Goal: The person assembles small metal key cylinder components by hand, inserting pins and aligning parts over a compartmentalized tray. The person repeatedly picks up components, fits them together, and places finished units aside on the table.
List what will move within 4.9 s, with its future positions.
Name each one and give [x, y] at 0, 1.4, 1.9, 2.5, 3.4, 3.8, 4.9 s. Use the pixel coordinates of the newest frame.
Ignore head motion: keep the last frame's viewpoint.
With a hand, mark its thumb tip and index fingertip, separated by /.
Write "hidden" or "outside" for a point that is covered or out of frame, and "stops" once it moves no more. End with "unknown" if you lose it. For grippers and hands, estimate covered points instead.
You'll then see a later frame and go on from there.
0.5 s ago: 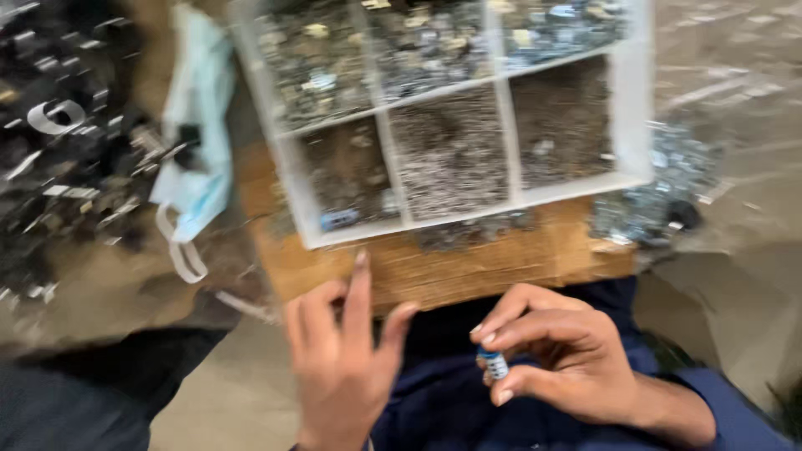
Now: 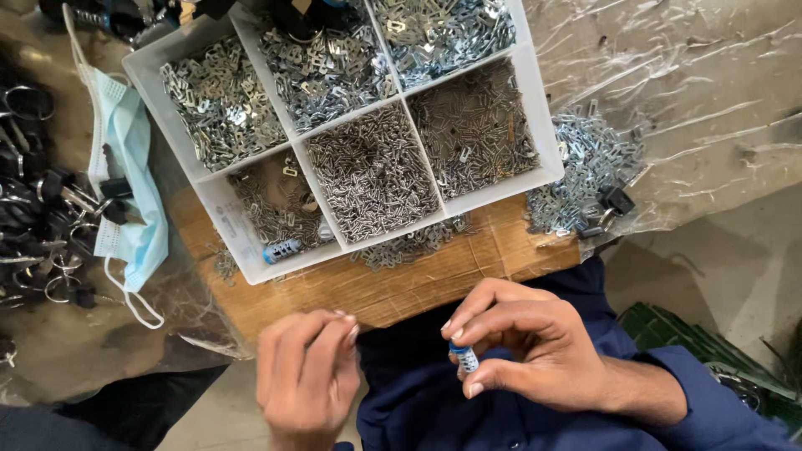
blue and silver key cylinder: [465, 357] [516, 339] [521, 351] [517, 353] [476, 351] [476, 364] [501, 334]
left hand: [353, 324]/[346, 318] [435, 316]/[427, 294] [499, 292]/[486, 237] [468, 304]/[464, 275] [463, 360]/[452, 355] [469, 374]/[463, 363] [471, 352]/[473, 346]
right hand: [474, 377]/[462, 345] [520, 363]/[515, 321] [527, 371]/[525, 335] [517, 372]/[518, 334] [487, 371]/[476, 334] [486, 384]/[475, 348] [504, 356]/[500, 314]

